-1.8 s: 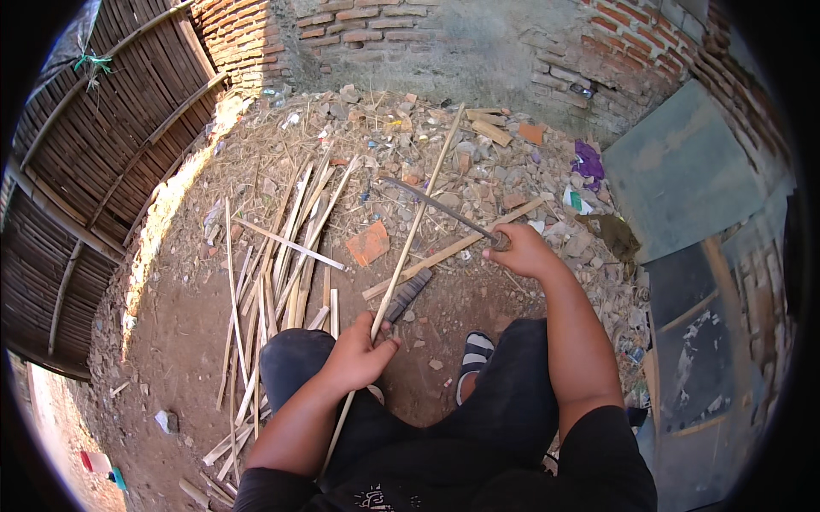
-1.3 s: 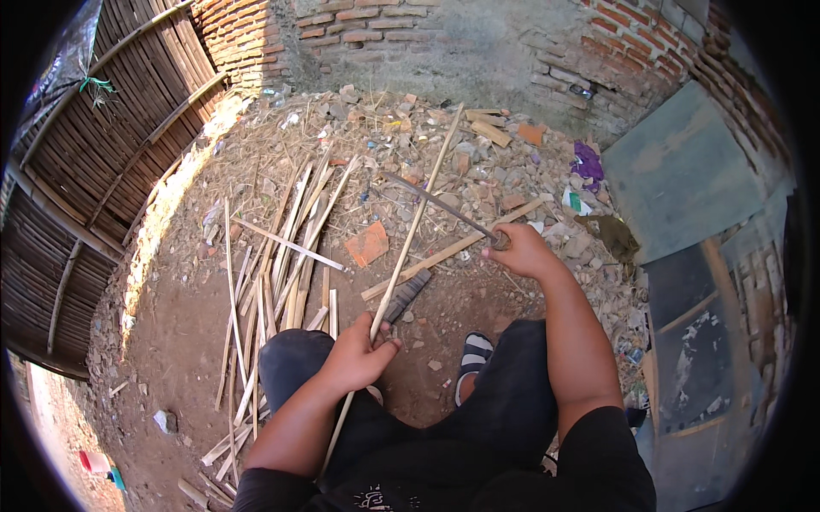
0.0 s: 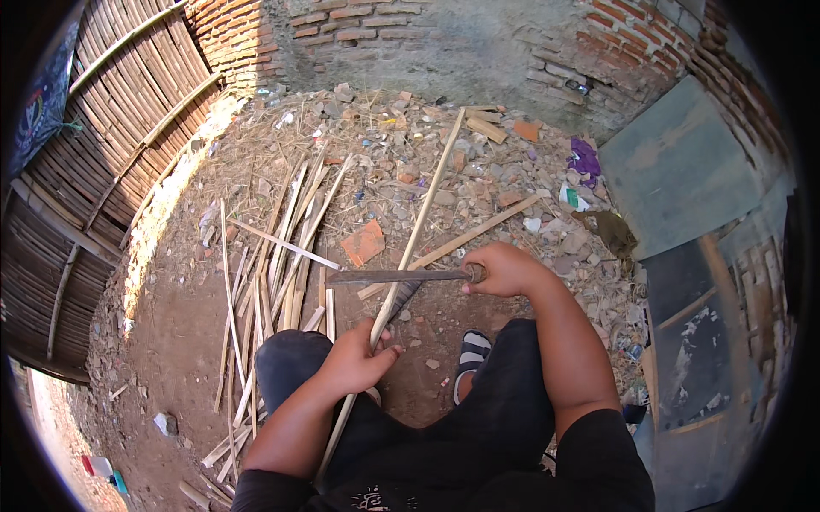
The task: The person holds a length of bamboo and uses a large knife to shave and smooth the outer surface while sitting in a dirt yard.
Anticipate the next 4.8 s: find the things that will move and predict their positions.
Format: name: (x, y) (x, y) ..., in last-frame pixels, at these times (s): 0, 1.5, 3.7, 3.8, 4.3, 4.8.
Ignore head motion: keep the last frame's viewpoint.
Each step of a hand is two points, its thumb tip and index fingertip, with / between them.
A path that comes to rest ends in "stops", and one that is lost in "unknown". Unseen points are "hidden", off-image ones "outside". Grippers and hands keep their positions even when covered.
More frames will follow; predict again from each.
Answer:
large dark knife: (406, 275) (407, 270) (450, 212) (450, 201) (448, 200) (440, 204)
right hand: (468, 290)/(469, 266) (465, 290)/(469, 268) (474, 266)/(480, 246) stops

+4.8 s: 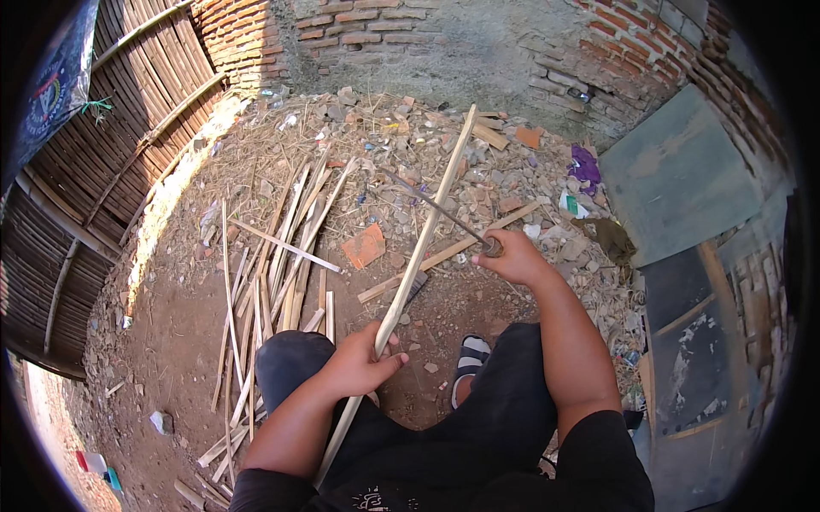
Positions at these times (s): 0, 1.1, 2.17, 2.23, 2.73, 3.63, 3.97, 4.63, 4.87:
large dark knife: (439, 209) (410, 272) (432, 221) (443, 211) (448, 209) (435, 217) (405, 276) (442, 210) (411, 278)
left hand: (404, 358)/(391, 343) (401, 357)/(390, 343) (400, 358)/(389, 339) (401, 358)/(390, 336) (406, 358)/(392, 336) (404, 349)/(386, 331) (391, 354)/(387, 336) stops
right hand: (472, 264)/(482, 247) (464, 292)/(471, 271) (471, 275)/(478, 256) (475, 264)/(485, 248) (476, 264)/(484, 246) (476, 267)/(482, 248) (464, 289)/(472, 270) (474, 267)/(482, 250) (470, 297)/(470, 274)

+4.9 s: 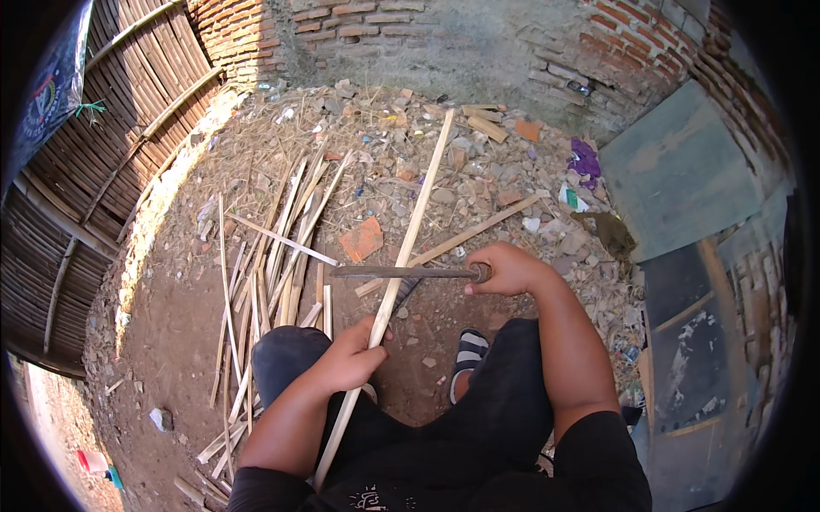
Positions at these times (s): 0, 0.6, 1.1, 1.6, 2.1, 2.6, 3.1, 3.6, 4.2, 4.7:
long pale bamboo strip: (395, 282) (392, 280) (382, 271) (404, 259) (378, 264) (387, 268) (386, 271) (381, 267) (378, 260) (391, 270)
large dark knife: (409, 273) (413, 243) (410, 237) (407, 243) (383, 266) (385, 261) (400, 228) (407, 213) (394, 249) (364, 305)
left hand: (383, 352)/(389, 338) (379, 352)/(393, 328) (373, 354)/(383, 331) (396, 347)/(398, 327) (375, 342)/(375, 327) (384, 343)/(380, 329) (381, 346)/(378, 334) (381, 345)/(375, 331) (374, 347)/(374, 331) (383, 353)/(384, 336)
right hand: (469, 292)/(469, 269) (467, 276)/(476, 256) (463, 256)/(471, 237) (469, 255)/(480, 238) (456, 270)/(461, 252) (453, 272)/(456, 252) (457, 266)/(461, 243) (456, 261)/(461, 240) (468, 284)/(481, 260) (441, 321)/(452, 300)

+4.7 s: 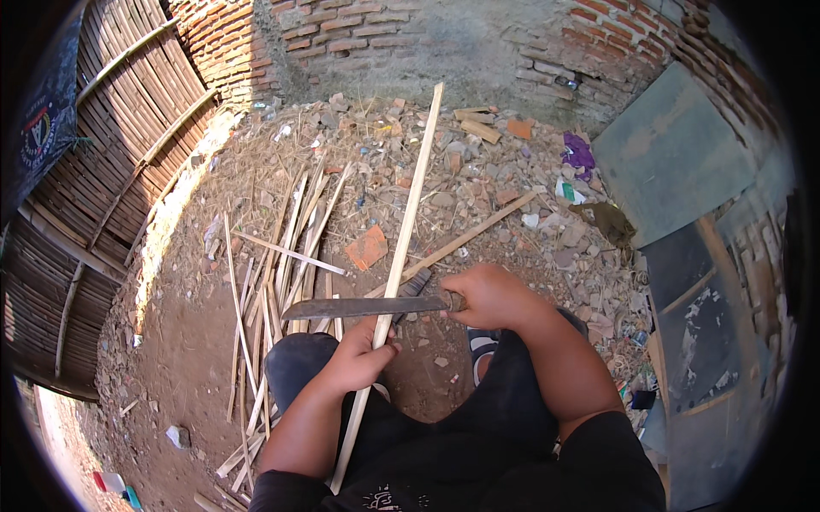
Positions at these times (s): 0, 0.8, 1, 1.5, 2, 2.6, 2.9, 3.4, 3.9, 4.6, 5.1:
large dark knife: (373, 306) (386, 266) (377, 317) (378, 316) (377, 313) (384, 280) (383, 273) (384, 270) (388, 264) (377, 315) (378, 314)
right hand: (447, 315)/(455, 295) (452, 295)/(461, 276) (447, 316)/(457, 295) (448, 315)/(457, 293) (448, 314)/(457, 290) (450, 300)/(459, 276) (449, 307)/(459, 282) (454, 304)/(457, 280) (452, 298)/(459, 276) (450, 317)/(452, 292) (451, 317)/(451, 292)

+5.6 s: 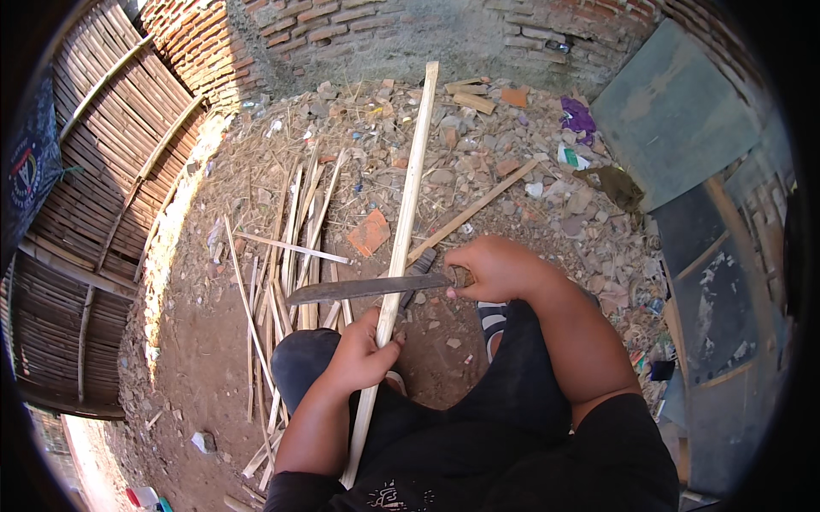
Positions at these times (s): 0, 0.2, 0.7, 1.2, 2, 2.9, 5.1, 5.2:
large dark knife: (377, 287) (400, 214) (390, 245) (386, 264) (407, 204) (402, 210) (407, 195) (415, 180)
right hand: (455, 292)/(455, 267) (464, 259)/(469, 236) (462, 270)/(465, 247) (459, 275)/(463, 253) (466, 255)/(472, 232) (466, 253)/(470, 231) (467, 237)/(476, 219) (468, 236)/(478, 218)

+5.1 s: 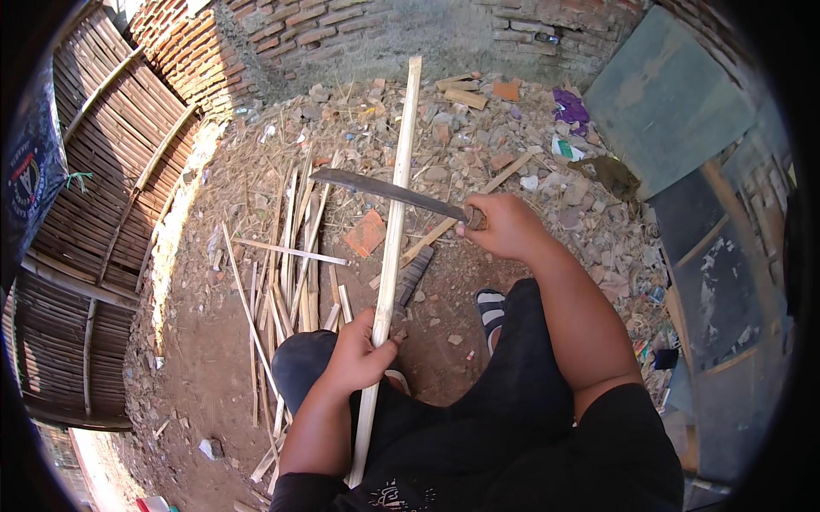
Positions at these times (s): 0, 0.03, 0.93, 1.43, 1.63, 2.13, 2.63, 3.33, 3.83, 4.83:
large dark knife: (398, 193) (405, 178) (376, 283) (384, 277) (411, 180) (413, 178) (401, 201) (411, 182) stops
right hand: (460, 233)/(468, 214) (461, 232)/(470, 213) (452, 277)/(454, 253) (459, 270)/(461, 246) (469, 233)/(477, 211) (469, 234)/(477, 209) (467, 244)/(469, 219) (468, 234)/(475, 211) stops

